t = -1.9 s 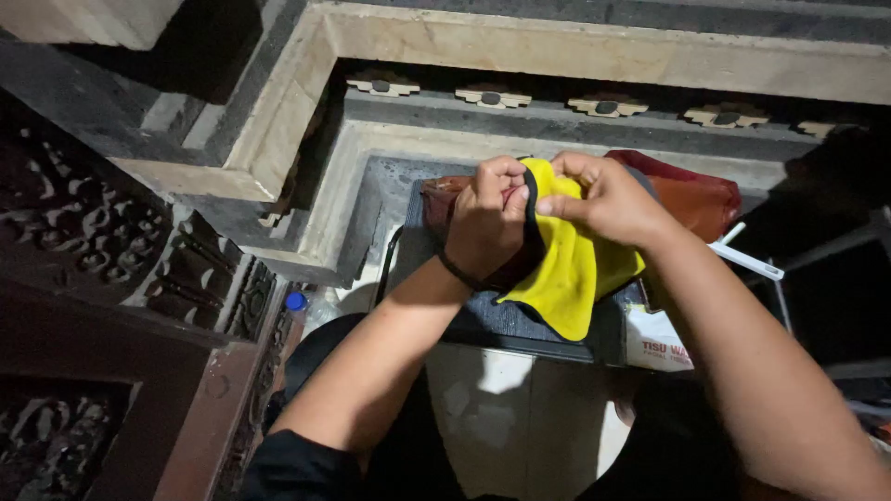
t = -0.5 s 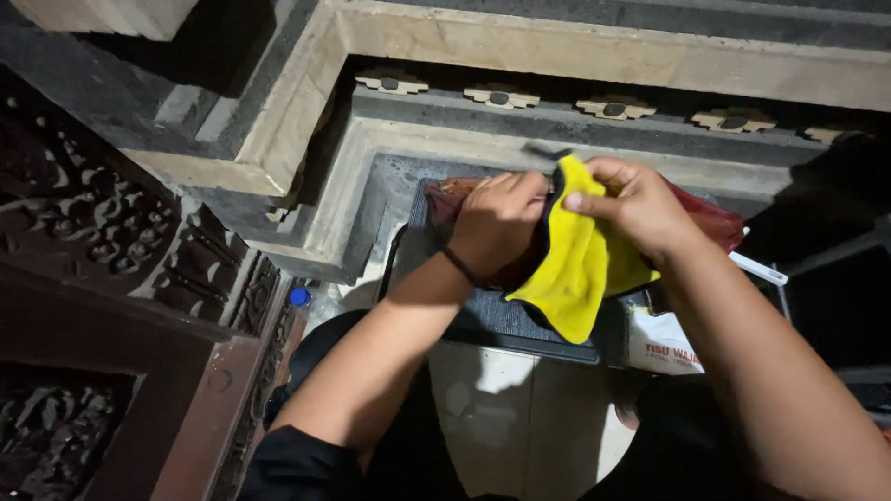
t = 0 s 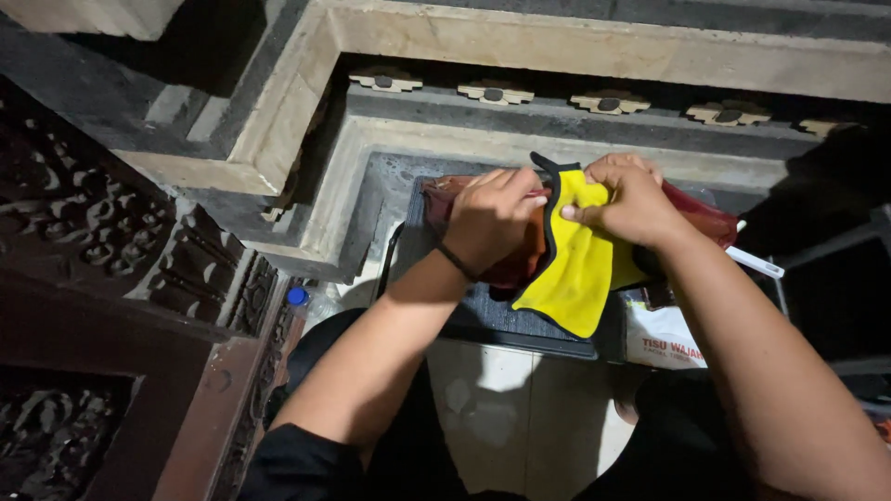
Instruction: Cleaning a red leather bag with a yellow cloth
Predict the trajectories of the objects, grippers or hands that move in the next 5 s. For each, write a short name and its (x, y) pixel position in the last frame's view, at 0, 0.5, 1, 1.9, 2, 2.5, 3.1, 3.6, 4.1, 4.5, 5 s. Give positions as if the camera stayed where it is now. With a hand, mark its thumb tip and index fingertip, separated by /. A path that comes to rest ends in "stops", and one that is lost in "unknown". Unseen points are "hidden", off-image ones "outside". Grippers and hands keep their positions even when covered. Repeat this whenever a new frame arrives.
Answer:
red and brown leather bag: (526, 244) (528, 236) (546, 206) (547, 182) (562, 167) (559, 176) (549, 179) (552, 173) (553, 169) (570, 155) (568, 154)
yellow and grey cloth: (574, 257) (577, 250) (702, 196) (616, 213) (588, 227) (571, 232) (575, 240) (574, 237) (580, 233) (578, 225) (583, 225)
left hand: (547, 197)/(531, 193) (541, 196)/(526, 189) (493, 165)/(482, 161) (504, 157)/(494, 154) (504, 158)/(494, 153) (506, 165)/(497, 160) (505, 215)/(490, 186) (497, 189)/(495, 180) (493, 192)/(496, 171) (519, 190)/(519, 175) (529, 195)/(526, 187)
right hand: (569, 217)/(583, 198) (570, 204)/(579, 194) (842, 135)/(841, 173) (603, 196)/(593, 197) (526, 233)/(527, 219) (515, 236)/(525, 244) (583, 225)/(582, 230) (598, 208)/(590, 209) (609, 204)/(598, 202) (538, 217)/(561, 200) (535, 207)/(551, 201)

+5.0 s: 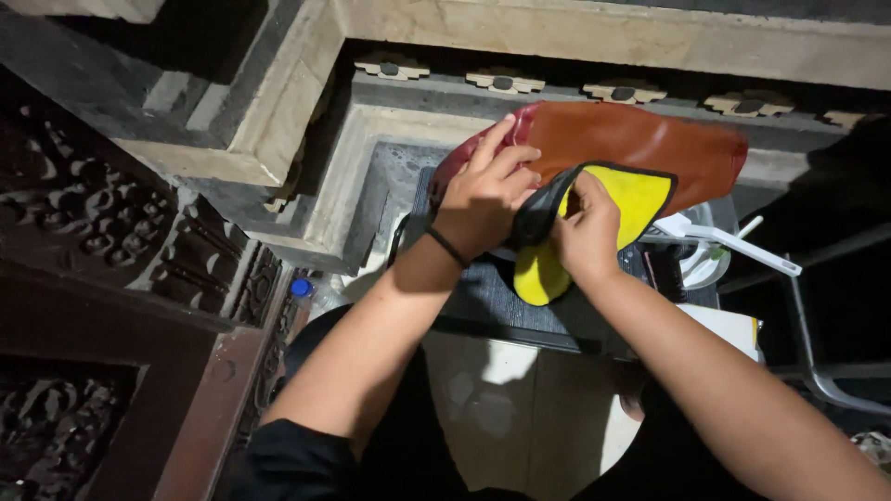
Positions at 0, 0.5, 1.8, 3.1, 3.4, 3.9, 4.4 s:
red and brown leather bag: (578, 146) (570, 151) (585, 144) (569, 143) (567, 151) (528, 150) (548, 154)
yellow and grey cloth: (592, 220) (586, 226) (596, 222) (627, 200) (620, 209) (650, 224) (635, 237)
left hand: (536, 188)/(533, 180) (524, 177)/(516, 169) (542, 171)/(540, 165) (529, 176)/(532, 169) (516, 172)/(519, 171) (459, 165)/(472, 153) (472, 156)/(483, 148)
right hand: (543, 201)/(559, 194) (583, 201)/(591, 199) (579, 188)/(603, 192) (590, 201)/(607, 184) (612, 178)/(632, 161) (706, 175)/(703, 180) (662, 184)/(669, 171)

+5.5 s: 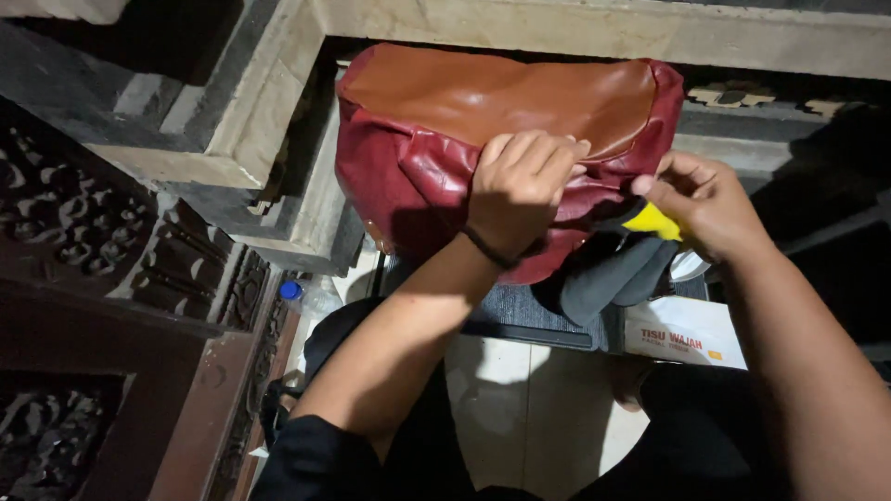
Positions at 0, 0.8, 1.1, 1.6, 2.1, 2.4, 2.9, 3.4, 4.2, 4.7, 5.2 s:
red and brown leather bag: (480, 146) (475, 156) (473, 157) (476, 165) (478, 170) (469, 172) (462, 174) (459, 170) (467, 175) (508, 210) (515, 198)
yellow and grey cloth: (626, 257) (630, 254) (637, 245) (724, 179) (705, 193) (613, 195) (611, 206) (635, 184) (616, 198) (654, 191) (700, 142)
left hand: (584, 148)/(571, 160) (603, 180)/(597, 148) (575, 185)/(590, 161) (593, 173)/(593, 160) (594, 159)/(587, 165) (585, 183)/(581, 172) (581, 171)/(574, 177) (587, 155)/(574, 159) (603, 180)/(600, 185) (416, 112)/(423, 99) (444, 113)/(440, 108)
right hand: (637, 187)/(640, 184) (660, 162)/(660, 169) (672, 172)/(662, 158) (879, 78)/(815, 83) (799, 95)/(777, 97) (600, 197)/(610, 149) (613, 178)/(613, 163) (630, 166)/(618, 128) (598, 199)/(597, 156) (641, 186)/(660, 154) (710, 141)/(729, 98)

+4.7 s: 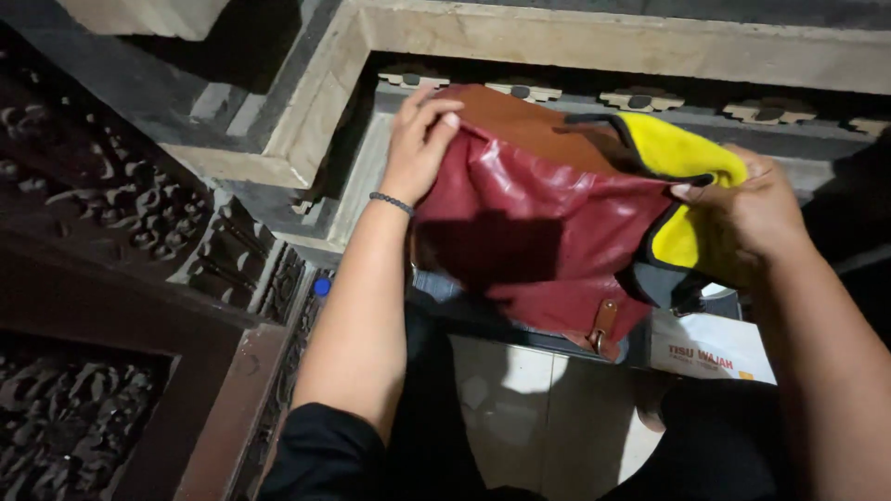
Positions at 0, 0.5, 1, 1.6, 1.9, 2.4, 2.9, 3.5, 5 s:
red and brown leather bag: (536, 216) (543, 204) (532, 200) (531, 201) (525, 200) (518, 196) (547, 179) (530, 195) (505, 186)
yellow and grey cloth: (682, 202) (731, 155) (715, 194) (761, 179) (741, 150) (608, 225) (628, 207) (725, 148) (577, 299)
left hand: (452, 121)/(459, 110) (480, 121)/(476, 117) (495, 127)/(489, 121) (491, 125)/(485, 121) (511, 121)/(502, 117) (475, 119)/(469, 120) (560, 161)/(543, 158) (486, 113)/(481, 120) (426, 118)/(425, 124)
right hand: (669, 196)/(689, 166) (740, 154)/(762, 113) (771, 129)/(772, 114) outside/(869, 76) (720, 171)/(735, 167) (603, 211)/(590, 216) (590, 192)/(604, 156) (702, 185)/(739, 154) (545, 279)/(552, 247)

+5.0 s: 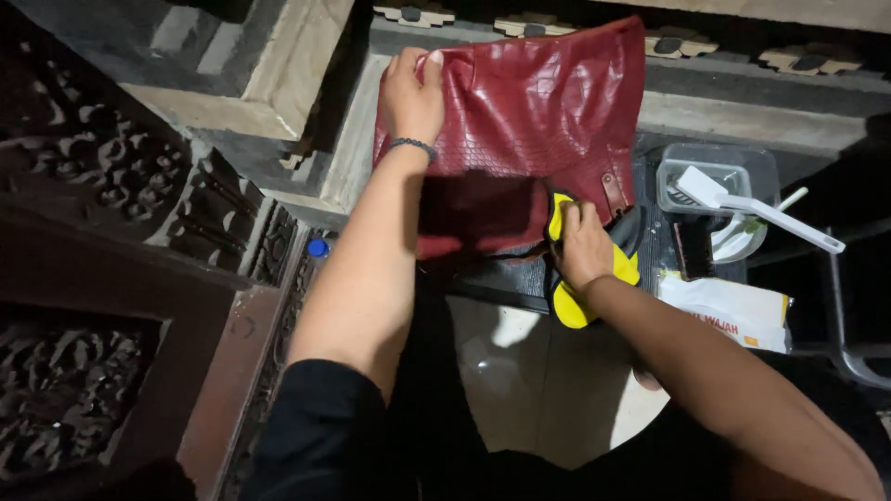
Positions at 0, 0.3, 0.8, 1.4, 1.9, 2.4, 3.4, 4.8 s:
red and brown leather bag: (518, 139) (538, 148) (549, 195) (558, 199) (540, 195) (524, 186) (524, 186) (561, 180)
yellow and grey cloth: (588, 262) (599, 271) (624, 308) (596, 310) (673, 289) (602, 217) (600, 226) (538, 229)
left hand: (432, 58)/(430, 64) (432, 59)/(431, 73) (462, 100)/(454, 105) (554, 207)/(558, 160) (568, 264)/(569, 200) (566, 261)/(549, 233) (526, 280)/(523, 243) (473, 207)/(486, 165)
right hand: (554, 241)/(564, 206) (578, 256)/(589, 233) (603, 296)/(589, 263) (582, 309)/(561, 261) (660, 253)/(640, 236) (602, 237)/(611, 225) (647, 185)/(651, 188) (518, 245)/(541, 193)

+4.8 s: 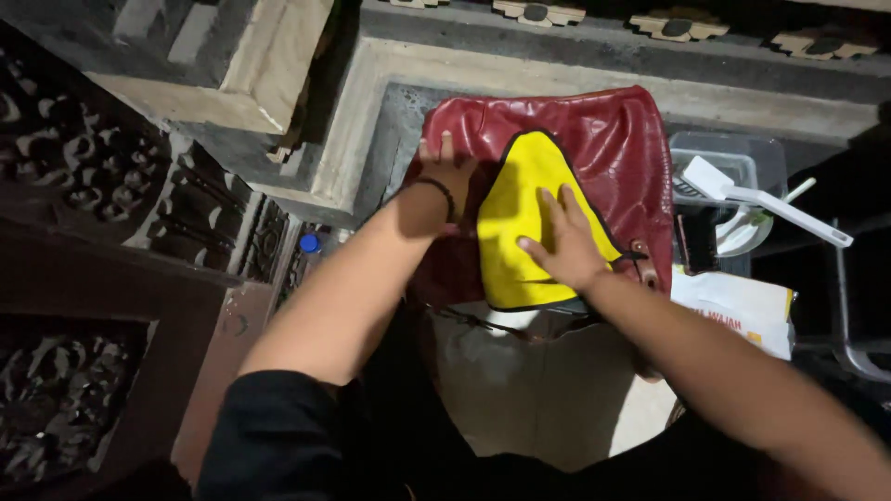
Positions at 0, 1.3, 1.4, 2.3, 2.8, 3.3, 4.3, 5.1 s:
red and brown leather bag: (564, 174) (555, 181) (542, 186) (559, 181) (563, 179) (566, 192) (562, 200) (558, 201)
yellow and grey cloth: (540, 225) (552, 261) (590, 257) (540, 251) (530, 237) (503, 241) (503, 184) (492, 233)
left hand: (472, 203)/(486, 158) (494, 193)/(489, 166) (492, 192)/(487, 166) (482, 217)/(487, 173) (451, 186)/(424, 167) (446, 178)/(425, 168) (454, 150)/(446, 153) (452, 145)/(447, 150)
right hand: (519, 243)/(543, 188) (526, 278)/(550, 238) (565, 262)/(600, 233) (490, 278)/(503, 241) (502, 236)/(537, 212) (469, 259)/(479, 226) (479, 189)/(483, 194) (463, 247)/(454, 226)

